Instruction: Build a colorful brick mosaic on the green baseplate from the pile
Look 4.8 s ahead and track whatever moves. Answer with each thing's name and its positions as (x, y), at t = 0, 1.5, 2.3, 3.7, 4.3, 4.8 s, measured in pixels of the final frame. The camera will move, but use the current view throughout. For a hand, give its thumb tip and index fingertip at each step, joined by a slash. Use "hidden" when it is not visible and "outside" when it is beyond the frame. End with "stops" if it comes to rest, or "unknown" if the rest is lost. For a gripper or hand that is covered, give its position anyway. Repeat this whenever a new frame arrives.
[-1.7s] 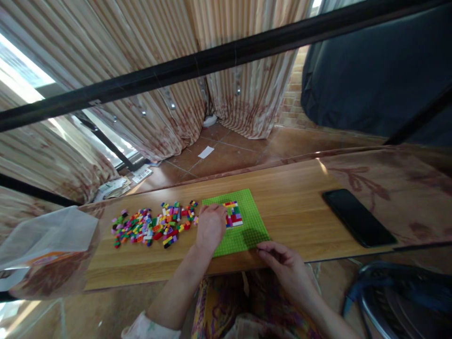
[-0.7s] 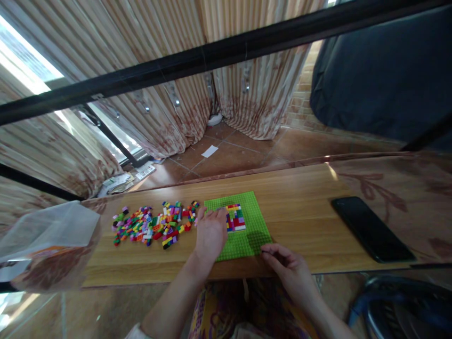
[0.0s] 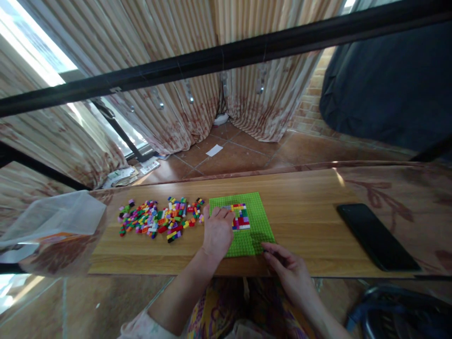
small purple brick: hidden hidden hidden hidden (181, 233) (200, 251)
left hand: (230, 220)/(235, 219) (228, 229)/(234, 220) (230, 228)/(234, 219) (159, 243)/(164, 234) (158, 240)/(163, 234) (159, 238)/(162, 233)
right hand: (264, 253)/(261, 248) (235, 216)/(234, 214) (235, 212)/(239, 204) (197, 255)/(192, 253) (183, 238)/(182, 239) (204, 254)/(196, 253)

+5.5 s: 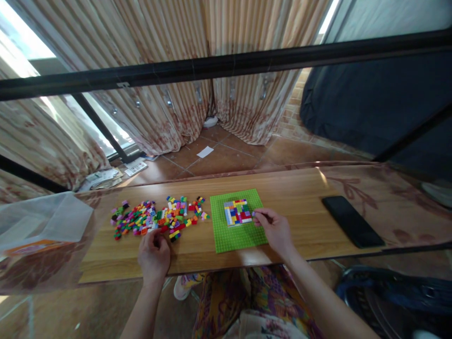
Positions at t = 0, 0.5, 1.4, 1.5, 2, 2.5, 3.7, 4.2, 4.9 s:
small purple brick: (254, 214) (245, 203) (243, 201) (244, 202) hidden hidden hidden hidden hidden
small toy brick: hidden hidden hidden hidden hidden hidden (194, 228) (227, 221) (246, 204)
right hand: (256, 212)/(253, 213) (247, 203)/(243, 205) (242, 204)/(241, 198) (242, 204)/(241, 199) (255, 198)/(254, 195) (220, 225)/(214, 225) (194, 228)/(192, 232) (229, 222)/(224, 220) (248, 204)/(246, 205)

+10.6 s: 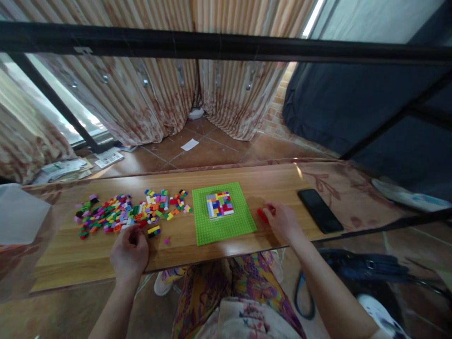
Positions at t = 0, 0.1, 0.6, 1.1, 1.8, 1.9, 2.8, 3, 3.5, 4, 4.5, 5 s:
long red brick: (262, 216) (264, 216) (255, 213) (232, 203) (233, 206) (233, 206) (231, 206) (231, 206) stops
right hand: (266, 210)/(264, 208) (273, 211)/(270, 211) (258, 216)/(255, 216) (235, 207)/(234, 207) (236, 203)/(234, 208) (236, 203)/(234, 209) (230, 204)/(231, 207) (229, 204)/(231, 207) (229, 203)/(230, 208) (228, 203)/(230, 208) (247, 205)/(244, 213) (199, 234)/(195, 236)

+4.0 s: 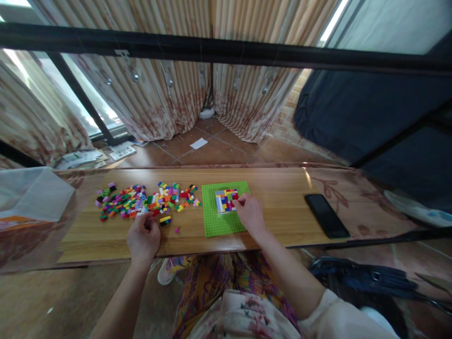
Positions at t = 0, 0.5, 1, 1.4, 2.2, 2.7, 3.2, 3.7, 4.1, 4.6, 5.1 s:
small green brick: (200, 204) (200, 204) (200, 204) (200, 206) (208, 224) (226, 233) (230, 233) (230, 235) (232, 233) (233, 194) (233, 195)
small yellow brick: (197, 203) (197, 203) (197, 203) (196, 205) (206, 225) (222, 233) (227, 235) (227, 235) (225, 236) (208, 224) (208, 225)
small pink brick: (195, 202) (195, 202) (195, 202) (195, 204) (203, 224) (219, 233) (223, 235) (223, 236) (222, 236) (205, 225) (206, 225)
left hand: (154, 220)/(155, 215) (154, 219)/(154, 215) (153, 221)/(155, 216) (153, 223)/(156, 217) (153, 221)/(154, 216) (201, 226)/(201, 224) (226, 236)/(225, 231) (228, 241)/(227, 239) (226, 236)/(225, 239) (209, 227)/(210, 226) (208, 228)/(210, 227)
right hand: (236, 200)/(236, 205) (255, 202)/(250, 209) (207, 226)/(203, 227) (202, 209)/(195, 207) (211, 225)/(203, 226) (228, 234)/(220, 230) (233, 238)/(231, 230) (232, 239)/(231, 237) (235, 233)/(232, 233) (235, 195)/(233, 196) (234, 195)/(233, 197)

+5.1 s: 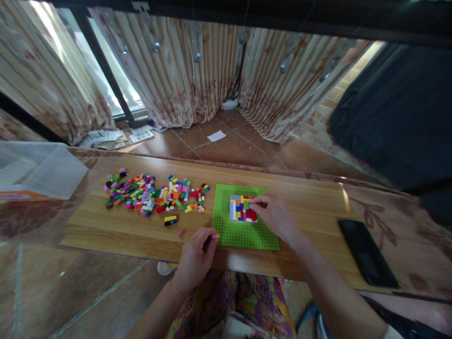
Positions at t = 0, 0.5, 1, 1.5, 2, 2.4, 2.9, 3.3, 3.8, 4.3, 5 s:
small yellow brick: (217, 235) (217, 236) (217, 237) (217, 236) (217, 236) (237, 249) (249, 265) (259, 249) (255, 208) (251, 206) (251, 203)
small pink brick: (214, 235) (214, 236) (214, 236) (214, 236) (214, 235) (233, 250) (244, 266) (236, 257) (206, 234) stops
left hand: (216, 239)/(218, 238) (216, 239)/(219, 239) (217, 240)/(219, 239) (217, 239)/(219, 239) (216, 238)/(218, 236) (233, 254)/(235, 251) (249, 271)/(248, 272) (238, 258)/(236, 259) (207, 238)/(206, 237) stops
right hand: (251, 204)/(249, 207) (251, 204)/(250, 209) (253, 200)/(251, 203) (251, 203)/(251, 203) (252, 202)/(252, 202) (238, 255)/(234, 252) (249, 272)/(246, 270) (263, 254)/(257, 247) (259, 210)/(254, 210) (254, 207)/(250, 210) (253, 205)/(251, 210)

